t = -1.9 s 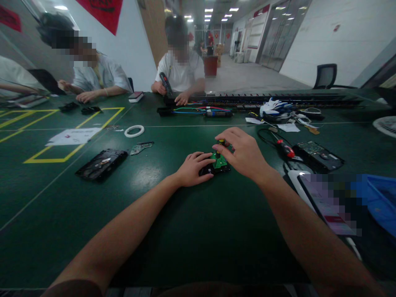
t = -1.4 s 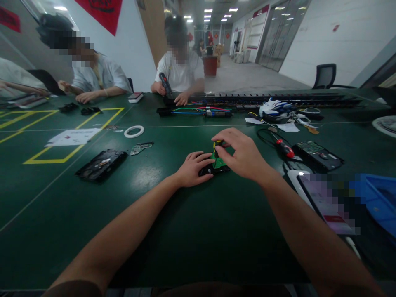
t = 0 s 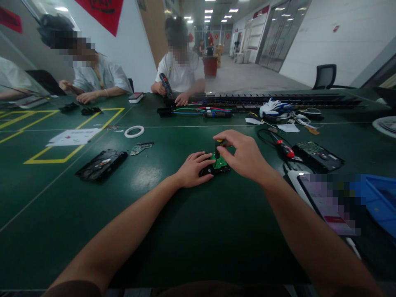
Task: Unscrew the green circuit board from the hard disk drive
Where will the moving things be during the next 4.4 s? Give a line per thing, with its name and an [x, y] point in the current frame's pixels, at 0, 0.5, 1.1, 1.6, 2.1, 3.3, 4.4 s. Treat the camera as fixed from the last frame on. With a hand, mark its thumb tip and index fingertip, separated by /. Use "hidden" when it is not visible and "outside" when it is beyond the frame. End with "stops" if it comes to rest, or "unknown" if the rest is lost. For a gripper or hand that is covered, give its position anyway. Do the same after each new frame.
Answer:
yellow and black screwdriver: [218, 147] [218, 147] [219, 146] [219, 146] [218, 147] [220, 146] [244, 136]
right hand: [220, 147]/[212, 140] [220, 146]/[213, 140] [220, 146]/[213, 140] [219, 147]/[214, 139] [220, 146]/[214, 140] [219, 150]/[215, 138] [242, 134]/[248, 128]

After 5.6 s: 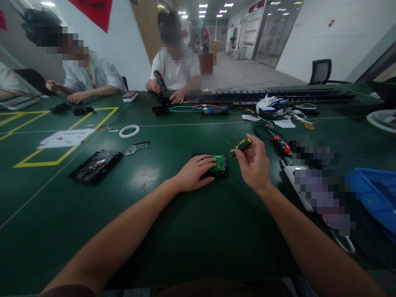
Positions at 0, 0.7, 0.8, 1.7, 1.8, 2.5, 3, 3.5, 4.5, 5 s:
yellow and black screwdriver: [239, 148] [239, 147] [239, 147] [239, 148] [238, 148] [235, 149] [234, 148] stops
right hand: [236, 152]/[245, 134] [235, 152]/[244, 134] [235, 152]/[244, 134] [235, 153]/[243, 135] [234, 154]/[243, 135] [231, 154]/[238, 136] [230, 153]/[237, 134] [228, 150]/[231, 131] stops

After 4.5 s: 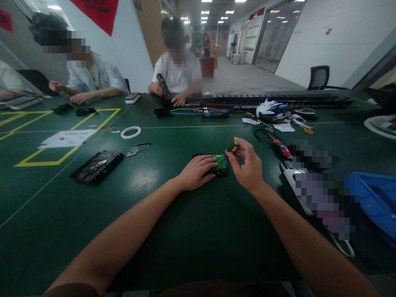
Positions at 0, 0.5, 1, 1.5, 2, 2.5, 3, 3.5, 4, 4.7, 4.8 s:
right hand: [229, 154]/[233, 138] [229, 154]/[233, 138] [229, 154]/[233, 138] [227, 153]/[233, 139] [219, 151]/[231, 138] [224, 151]/[219, 135] [223, 152]/[224, 137] [228, 151]/[228, 136] [227, 152]/[229, 136] stops

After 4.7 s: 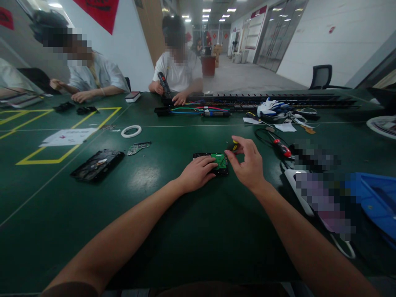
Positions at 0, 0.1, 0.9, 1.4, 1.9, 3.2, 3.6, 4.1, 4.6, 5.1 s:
yellow and black screwdriver: [233, 148] [233, 148] [232, 148] [232, 147] [230, 149] [230, 148] [233, 148] [231, 146] [229, 147] [224, 145]
right hand: [229, 152]/[231, 137] [228, 152]/[232, 136] [230, 152]/[233, 136] [230, 152]/[232, 135] [227, 152]/[228, 138] [229, 152]/[230, 137] [229, 151]/[231, 139] [229, 150]/[231, 136] [229, 149]/[229, 139] [228, 145]/[222, 136]

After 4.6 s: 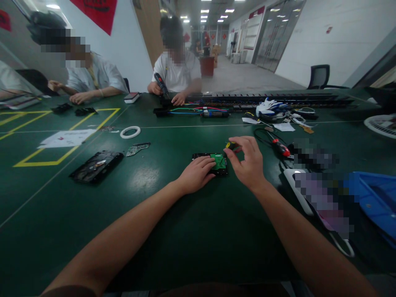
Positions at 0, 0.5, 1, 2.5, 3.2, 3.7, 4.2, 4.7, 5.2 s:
yellow and black screwdriver: [228, 147] [223, 144] [217, 141] [227, 148] [228, 145] stops
right hand: [228, 149]/[228, 139] [228, 145]/[222, 136] [221, 138]/[214, 136] [219, 138]/[224, 141] [225, 142]/[226, 139] [221, 141]/[223, 141] [219, 142]/[224, 141] [219, 141]/[223, 142] [224, 142]/[222, 138]

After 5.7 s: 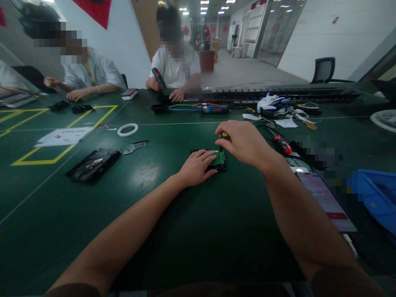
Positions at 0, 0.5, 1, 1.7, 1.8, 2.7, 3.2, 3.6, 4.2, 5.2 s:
right hand: [219, 141]/[216, 136] [220, 138]/[218, 140] [220, 139]/[218, 133] [223, 137]/[217, 132] [225, 137]/[219, 130] [226, 134]/[219, 130] [226, 134]/[221, 133] [227, 135]/[221, 132] [224, 134]/[220, 135] [223, 136]/[220, 133]

